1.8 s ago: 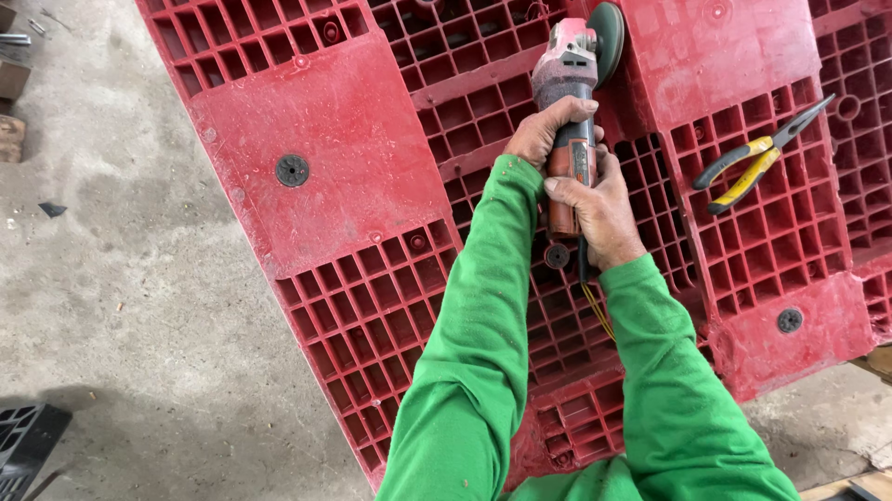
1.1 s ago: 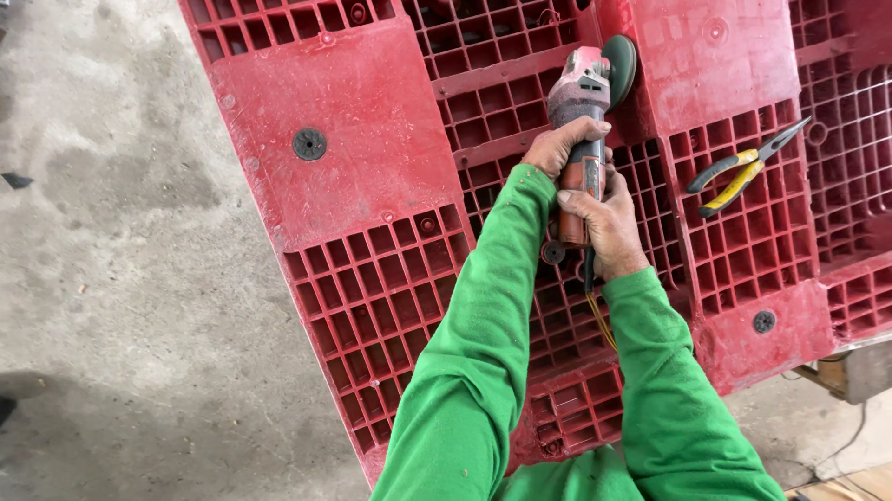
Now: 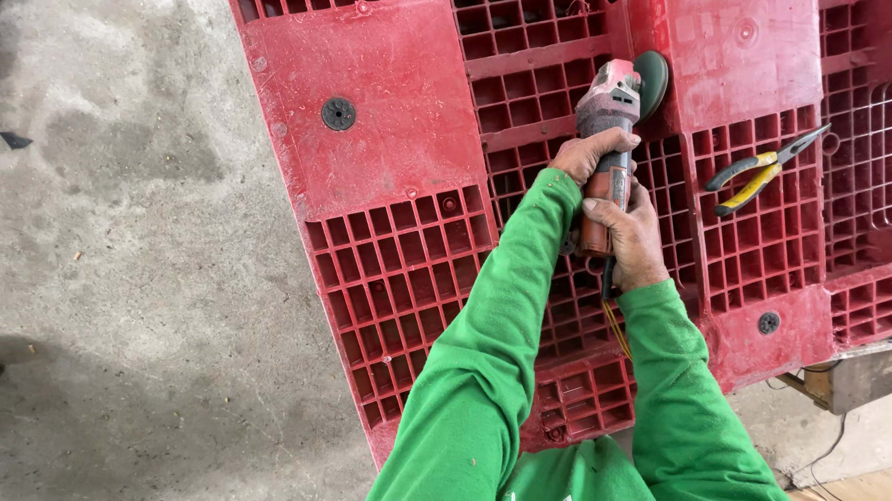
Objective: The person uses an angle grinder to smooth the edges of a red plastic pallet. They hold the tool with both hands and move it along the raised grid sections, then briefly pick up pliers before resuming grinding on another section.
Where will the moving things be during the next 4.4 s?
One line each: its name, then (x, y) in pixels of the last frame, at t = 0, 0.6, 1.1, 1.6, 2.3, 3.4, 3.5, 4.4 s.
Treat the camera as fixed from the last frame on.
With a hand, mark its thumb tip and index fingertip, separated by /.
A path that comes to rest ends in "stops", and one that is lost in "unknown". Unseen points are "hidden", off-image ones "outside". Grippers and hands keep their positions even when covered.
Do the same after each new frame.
red and grey angle grinder: (609, 147) (610, 156) (611, 168) (612, 178) (614, 188) (614, 199) stops
left hand: (633, 141)/(629, 151) (635, 151)/(632, 160) (636, 163)/(631, 172) (638, 172)/(632, 182) (639, 186)/(633, 197) (641, 197)/(633, 203) stops
right hand: (591, 203)/(611, 175) (592, 211)/(613, 183) (593, 223)/(612, 196) (593, 232)/(613, 205) (595, 246)/(616, 216) (595, 257)/(612, 228) (597, 258)/(613, 227) (600, 262)/(619, 228)

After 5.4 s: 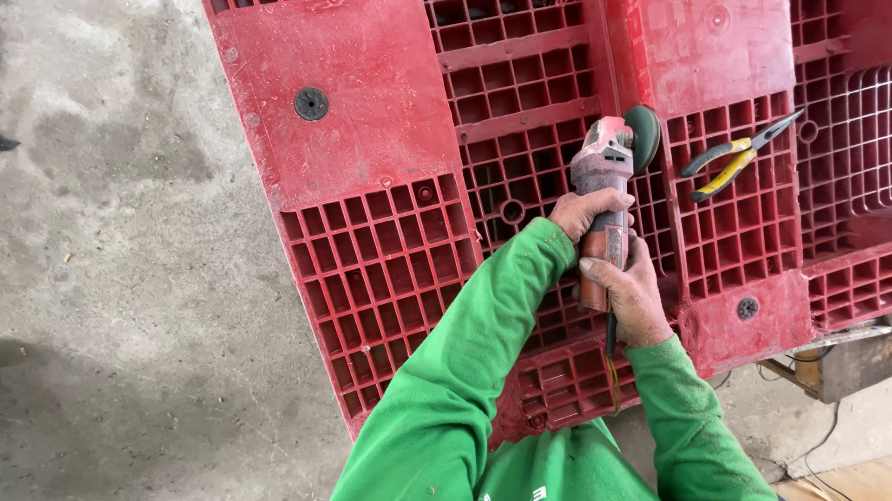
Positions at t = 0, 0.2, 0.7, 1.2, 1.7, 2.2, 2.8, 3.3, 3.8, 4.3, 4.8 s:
red and grey angle grinder: (604, 203) (602, 202) (596, 194) (601, 193) (605, 187) (604, 196) (602, 192) (602, 216) (593, 156) (580, 70) (578, 64)
left hand: (625, 200)/(627, 204) (626, 198)/(626, 203) (620, 192)/(619, 198) (622, 183)/(620, 192) (623, 185)/(624, 196) (626, 184)/(627, 193) (625, 189)/(626, 199) (624, 207)/(623, 216) (613, 145)/(614, 155) (598, 57)/(600, 70) (599, 49)/(596, 66)
right hand: (590, 262)/(608, 234) (591, 262)/(609, 232) (585, 255)/(605, 221) (586, 247)/(604, 217) (591, 250)/(610, 213) (591, 251)/(610, 216) (593, 253)/(611, 218) (593, 274)/(611, 235) (581, 210)/(600, 179) (564, 127)/(586, 100) (560, 118)/(576, 97)

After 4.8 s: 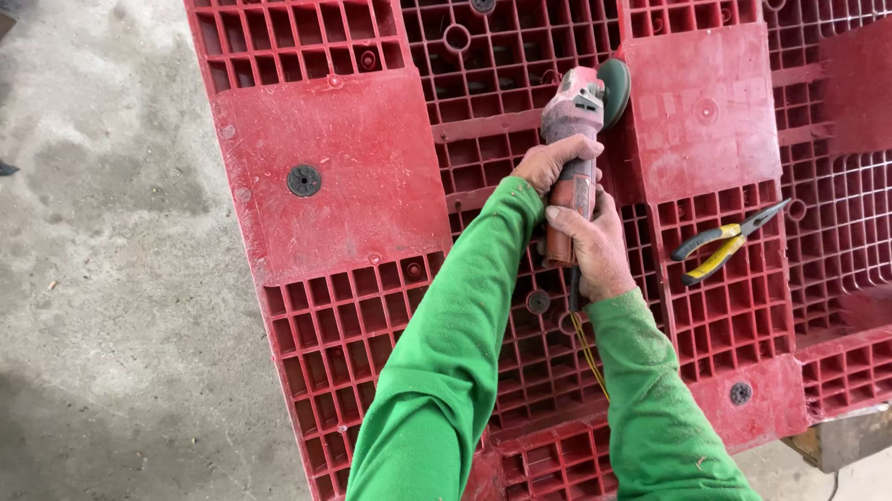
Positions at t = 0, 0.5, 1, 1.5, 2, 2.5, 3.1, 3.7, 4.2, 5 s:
red and grey angle grinder: (574, 156) (575, 162) (576, 177) (581, 258) (572, 175) (573, 192) (576, 235) (572, 186) (576, 208) (562, 162)
left hand: (595, 146)/(593, 156) (598, 147)/(596, 158) (601, 166)/(596, 175) (607, 246)/(598, 246) (597, 165)/(591, 173) (592, 184)/(585, 193) (596, 226)/(591, 233) (594, 186)/(586, 197) (597, 206)/(588, 213) (583, 158)/(576, 165)
right hand: (555, 211)/(573, 184) (559, 212)/(576, 186) (561, 227)/(572, 205) (563, 308)/(576, 278) (558, 232)/(572, 200) (562, 248)/(570, 219) (564, 290)/(572, 258) (562, 251)/(570, 220) (569, 271)/(573, 239) (546, 220)/(560, 193)

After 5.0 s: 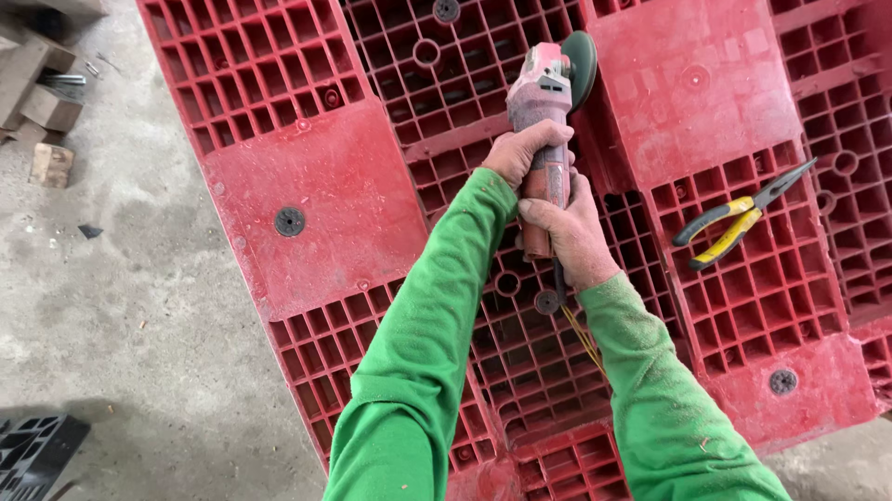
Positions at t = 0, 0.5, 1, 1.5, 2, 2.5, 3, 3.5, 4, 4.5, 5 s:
red and grey angle grinder: (544, 139) (557, 170) (573, 222) (559, 216) (544, 134) (550, 146) (554, 180) (556, 219) (565, 262) (559, 203) (565, 236)
left hand: (564, 131)/(565, 138) (580, 163)/(579, 170) (594, 218)/(594, 223) (579, 212)/(578, 216) (558, 126)/(560, 137) (567, 138)/(569, 148) (570, 169)/(574, 175) (571, 211)/(576, 214) (584, 258)/(586, 257) (578, 192)/(580, 196) (584, 233)/(585, 236)
right hand: (527, 204)/(548, 172) (540, 234)/(561, 199) (555, 289)/(571, 253) (544, 286)/(563, 244) (526, 201)/(549, 166) (533, 213)/(557, 177) (534, 243)/(561, 205) (535, 285)/(562, 244) (545, 326)/(571, 280) (543, 270)/(566, 229) (549, 306)/(571, 264)

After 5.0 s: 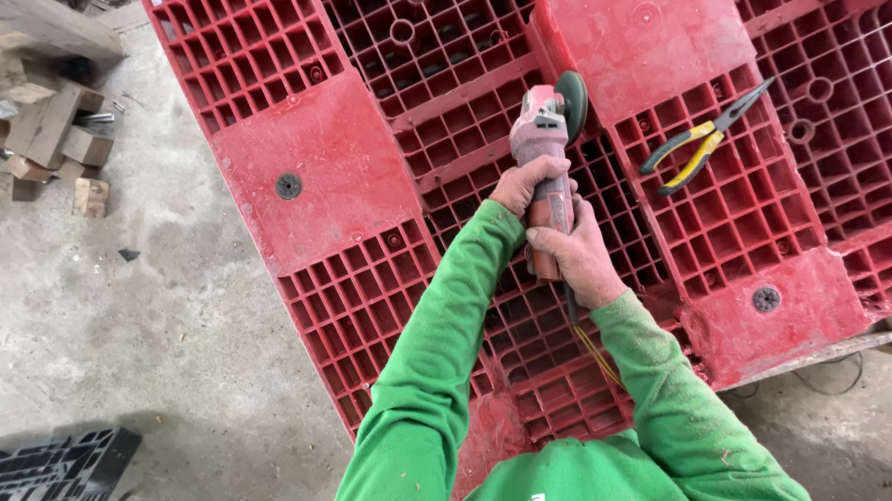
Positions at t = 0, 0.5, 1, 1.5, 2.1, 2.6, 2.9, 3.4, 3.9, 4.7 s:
red and grey angle grinder: (545, 171) (565, 218) (555, 179) (557, 182) (565, 218) (571, 220) (554, 175) (517, 85) (534, 100) (540, 142)
left hand: (560, 164)/(566, 174) (581, 210)/(586, 216) (567, 169)/(574, 179) (571, 172)/(575, 181) (580, 211)/(586, 219) (585, 215)/(591, 220) (569, 167)/(575, 177) (528, 74)/(535, 90) (547, 90)/(555, 105) (552, 134)/(559, 146)
right hand: (535, 232)/(555, 200) (555, 280)/(574, 241) (548, 242)/(563, 205) (550, 241)/(564, 206) (558, 279)/(574, 242) (562, 285)/(581, 245) (549, 234)/(566, 199) (512, 139)/(529, 116) (527, 155)/(546, 126) (534, 200)/(548, 170)

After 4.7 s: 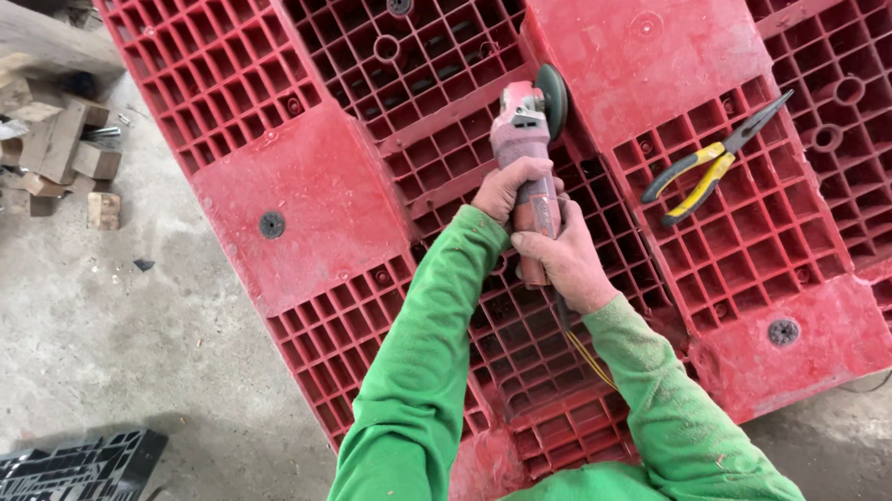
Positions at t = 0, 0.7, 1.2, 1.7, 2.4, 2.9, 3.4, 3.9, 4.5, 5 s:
red and grey angle grinder: (528, 173) (572, 283) (541, 203) (560, 232) (526, 145) (530, 154) (573, 282) (573, 272) (580, 253) (590, 314)
left hand: (541, 164)/(551, 174) (587, 272)/(591, 271) (556, 195)/(563, 202) (572, 227)/(579, 228) (539, 136)/(549, 146) (545, 145)/(551, 156) (591, 279)/(598, 282) (591, 267)/(595, 262) (597, 249)/(600, 250) (604, 311)/(618, 309)
right hand: (520, 239)/(538, 201) (555, 340)/(583, 287) (531, 271)/(551, 232) (550, 301)/(568, 259) (518, 214)/(541, 170) (523, 222)/(543, 186) (560, 351)/(582, 303) (567, 352)/(585, 293) (578, 326)/(589, 276) (588, 394)/(604, 326)

